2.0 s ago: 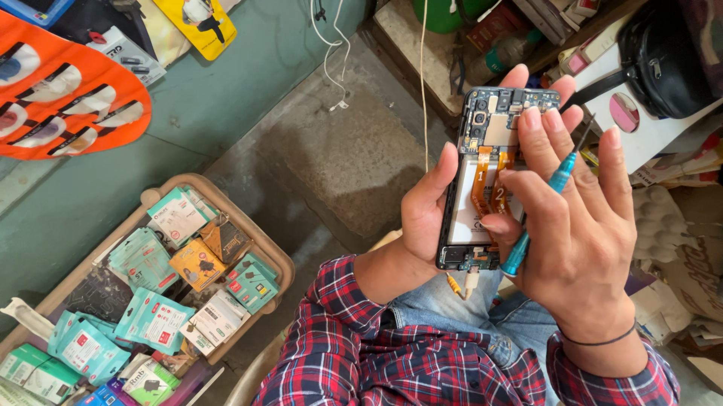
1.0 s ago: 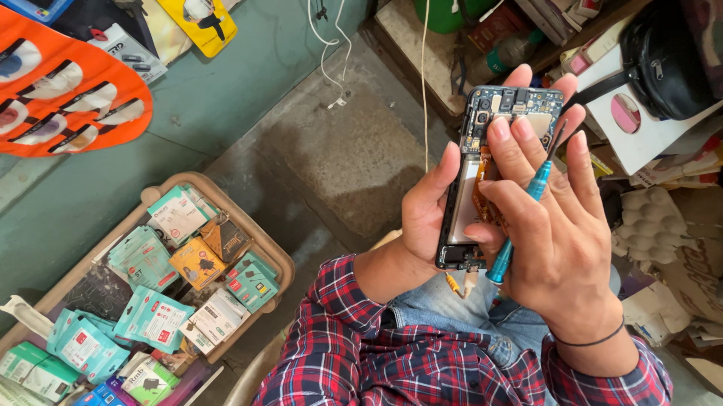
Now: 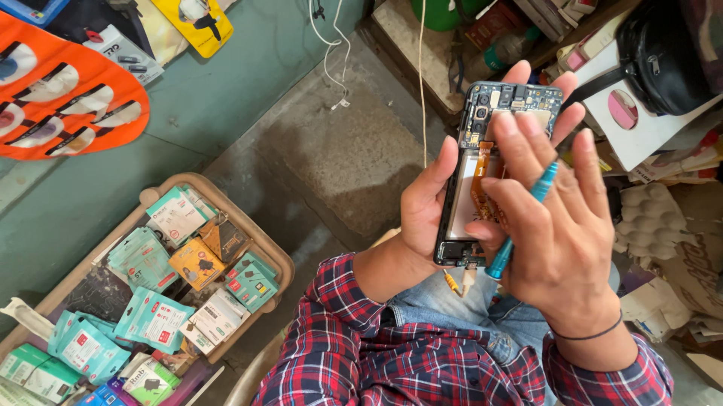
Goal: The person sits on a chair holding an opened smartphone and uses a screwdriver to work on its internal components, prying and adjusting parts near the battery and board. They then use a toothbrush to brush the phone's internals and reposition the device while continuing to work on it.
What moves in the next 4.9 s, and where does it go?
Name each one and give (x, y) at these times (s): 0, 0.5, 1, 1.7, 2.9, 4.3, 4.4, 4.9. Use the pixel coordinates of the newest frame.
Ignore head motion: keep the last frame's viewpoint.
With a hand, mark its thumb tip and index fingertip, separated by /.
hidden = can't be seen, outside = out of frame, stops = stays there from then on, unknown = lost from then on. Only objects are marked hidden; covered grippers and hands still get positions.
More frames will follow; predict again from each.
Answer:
opened smartphone: (495, 175) (495, 174) (495, 173) (510, 177) (505, 178) (441, 270) (431, 283) (373, 312)
teal precision screwdriver: (534, 198) (549, 191) (551, 189) (582, 181) (566, 169) (488, 267) (510, 301) outside
left hand: (444, 137)/(522, 70) (442, 135)/(523, 71) (441, 132)/(521, 70) (457, 132)/(533, 69) (462, 133)/(526, 75) (379, 240)/(439, 168) (364, 257)/(420, 185) (298, 317)/(328, 216)
right hand: (467, 214)/(498, 176) (479, 202)/(516, 172) (481, 196)/(514, 170) (500, 190)/(540, 167) (492, 182)/(525, 159) (446, 292)/(461, 263) (455, 320)/(475, 295) outside

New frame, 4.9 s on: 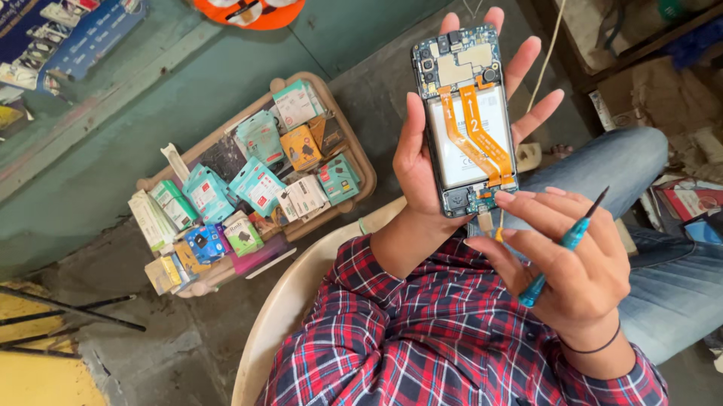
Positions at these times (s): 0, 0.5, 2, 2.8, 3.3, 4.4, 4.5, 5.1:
opened smartphone: (465, 122) (445, 133) (450, 139) (454, 138) (453, 139) (460, 138) (461, 138) (471, 136)
teal precision screwdriver: (565, 246) (548, 246) (715, 387) outside (668, 380) outside (650, 207) (533, 164)
left hand: (407, 93)/(451, 24) (387, 105)/(429, 38) (399, 107)/(439, 42) (404, 107)/(444, 42) (402, 106)/(446, 43) (409, 102)/(457, 42) (410, 102)/(460, 41) (418, 96)/(471, 37)
right hand: (473, 234)/(521, 230) (467, 232)/(506, 228) outside outside outside outside/(643, 237) (674, 277)/(592, 201) (487, 158)/(501, 148)

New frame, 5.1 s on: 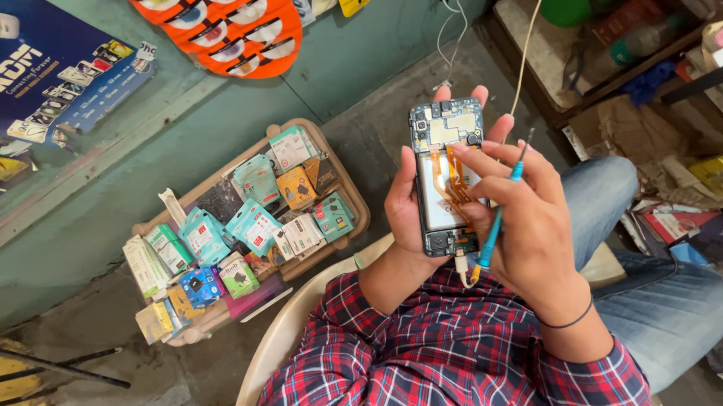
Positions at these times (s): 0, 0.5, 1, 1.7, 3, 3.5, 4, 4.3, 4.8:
opened smartphone: (451, 177) (453, 176) (451, 176) (457, 179) (454, 172) (461, 182) (467, 174) (465, 178) (467, 187)
teal precision screwdriver: (506, 201) (489, 196) (486, 199) (473, 206) (498, 219) (527, 226) (549, 215) (549, 213) (616, 250)
left hand: (401, 145)/(444, 94) (403, 143)/(448, 92) (403, 143)/(445, 86) (409, 145)/(454, 89) (405, 150)/(438, 98) (431, 169)/(425, 98) (455, 165)/(435, 110) (453, 173)/(436, 151) (443, 184)/(432, 157)
right hand: (466, 197)/(477, 187) (449, 201)/(466, 184) (446, 206)/(462, 188) (443, 209)/(452, 192) (421, 246)/(472, 209) (467, 226)/(502, 212) (493, 215)/(518, 206) (493, 216)/(517, 208) (647, 260)/(600, 219)

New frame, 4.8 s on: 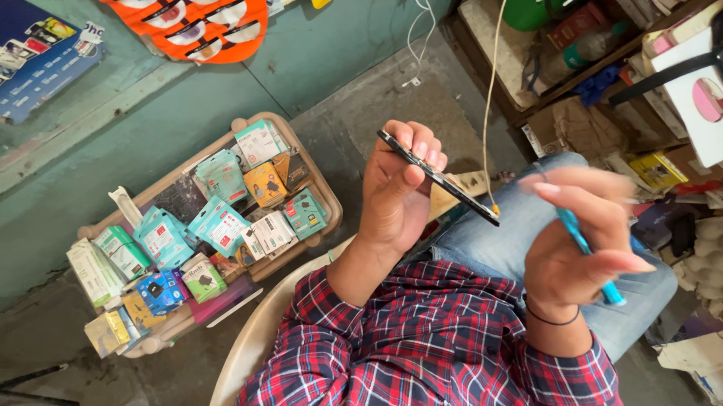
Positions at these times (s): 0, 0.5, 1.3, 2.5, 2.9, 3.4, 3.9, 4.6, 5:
opened smartphone: (438, 178) (438, 190) (438, 197) (440, 171) stops
teal precision screwdriver: (577, 235) (529, 268) (508, 262) (529, 214) (532, 190) (532, 184) (534, 179) (532, 182) (530, 184)
left hand: (415, 174)/(403, 149) (415, 198)/(403, 161) (422, 216)/(411, 170) (460, 178)/(431, 157) (459, 164)/(434, 143) stops
right hand: (605, 243)/(562, 206) (455, 231)/(486, 206) (444, 224)/(461, 200) (461, 188)/(476, 178) (461, 180)/(474, 170) (462, 177)/(474, 173) (462, 177)/(474, 167) (464, 175)/(474, 169) (463, 175)/(474, 173)

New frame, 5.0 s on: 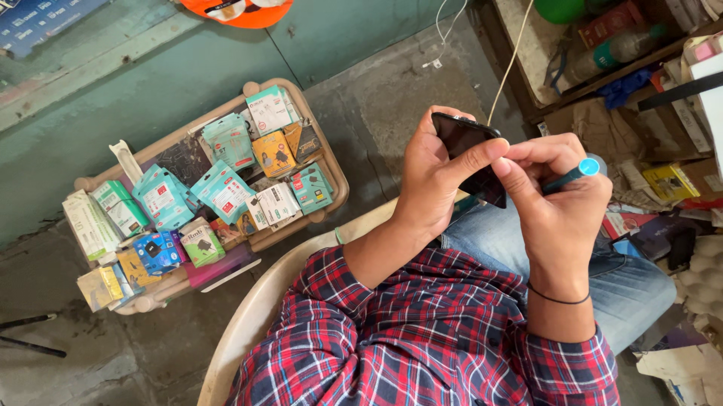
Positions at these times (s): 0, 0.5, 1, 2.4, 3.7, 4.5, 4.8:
opened smartphone: (472, 158) (471, 152) (477, 176) (477, 190) (479, 156) (484, 182) (480, 182)
teal precision screwdriver: (569, 177) (577, 186) (557, 256) (525, 298) (612, 219) (674, 381) (550, 274)
left hand: (495, 148)/(468, 124) (491, 153)/(460, 128) (472, 202)/(453, 153) (473, 239)/(455, 169) (502, 165)/(471, 132) (463, 209)/(456, 156) (474, 213)/(463, 156)
right hand: (497, 161)/(509, 160) (494, 172)/(517, 158) (482, 204)/(514, 181) (492, 222)/(506, 214) (541, 200)/(543, 186) (546, 322)/(555, 288) (488, 231)/(519, 203)

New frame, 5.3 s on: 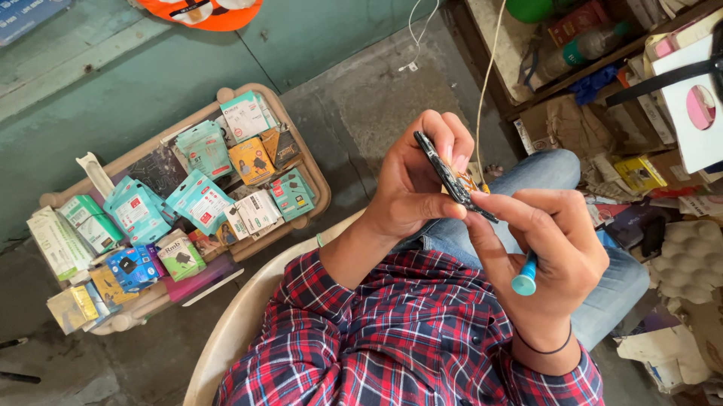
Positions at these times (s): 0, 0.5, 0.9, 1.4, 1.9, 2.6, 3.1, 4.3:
opened smartphone: (454, 179) (454, 182) (452, 187) (451, 183) (450, 161) (454, 151) (445, 151) (419, 181)
teal precision screwdriver: (529, 268) (589, 238) (585, 258) (516, 270) (526, 253) (597, 195) (532, 191) (533, 271)
left hand: (460, 217)/(440, 163) (444, 211)/(431, 158) (435, 217)/(426, 161) (449, 217)/(436, 160) (473, 201)/(444, 157) (477, 153)/(450, 125) (466, 144)/(438, 116) (355, 148)/(459, 124)
right hand: (471, 217)/(491, 196) (504, 227)/(521, 225) (481, 240)/(522, 223) (459, 218)/(486, 196) (473, 197)/(490, 191) (547, 158)/(557, 169) (511, 160)/(513, 172) (545, 269)/(525, 239)

